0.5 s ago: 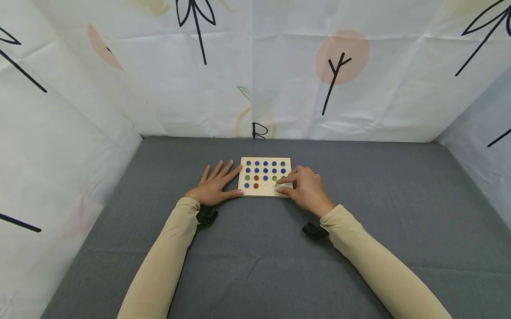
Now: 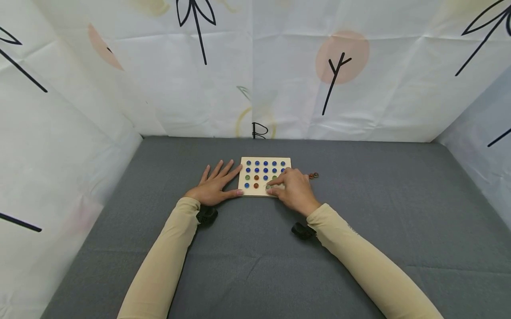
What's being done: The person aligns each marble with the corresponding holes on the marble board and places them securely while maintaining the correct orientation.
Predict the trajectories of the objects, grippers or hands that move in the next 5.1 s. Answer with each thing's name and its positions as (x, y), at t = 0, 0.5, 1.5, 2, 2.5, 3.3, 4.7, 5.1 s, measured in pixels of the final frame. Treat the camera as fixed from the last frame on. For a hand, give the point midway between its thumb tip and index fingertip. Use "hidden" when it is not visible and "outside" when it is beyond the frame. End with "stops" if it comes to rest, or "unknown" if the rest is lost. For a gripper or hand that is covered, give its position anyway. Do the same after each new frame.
red-brown glass marble: (311, 176) (311, 176) (311, 176) hidden hidden (311, 176) (307, 181) (296, 183)
right hand: (266, 189) (264, 187) (264, 186) (273, 183) (291, 181) (309, 177) (305, 182) (294, 185)

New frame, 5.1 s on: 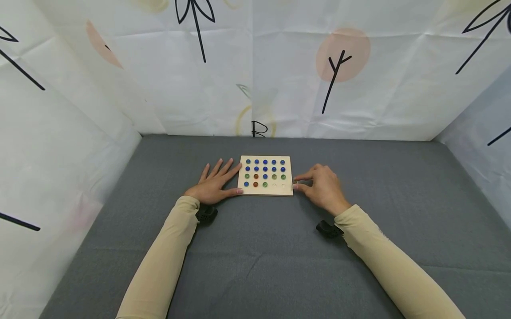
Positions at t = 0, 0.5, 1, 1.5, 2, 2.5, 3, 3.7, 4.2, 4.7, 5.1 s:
red-brown glass marble: (295, 182) (281, 184) (277, 186) stops
right hand: (293, 184) (279, 186) (273, 188) (271, 187) (271, 186) (272, 184) (285, 182) (310, 173) (315, 174) stops

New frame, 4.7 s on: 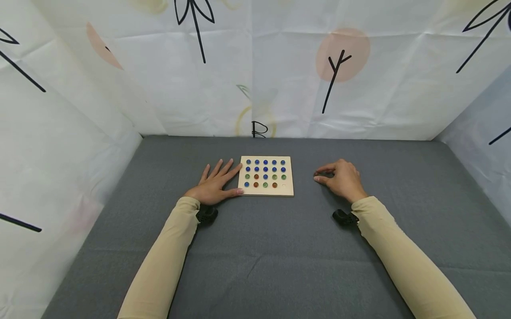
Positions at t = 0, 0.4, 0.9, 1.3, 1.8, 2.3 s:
red-brown glass marble: (316, 175) (316, 175) (315, 175) (308, 177) (292, 183) hidden
right hand: (316, 175) (315, 175) (314, 176) (307, 179) (291, 185) unknown

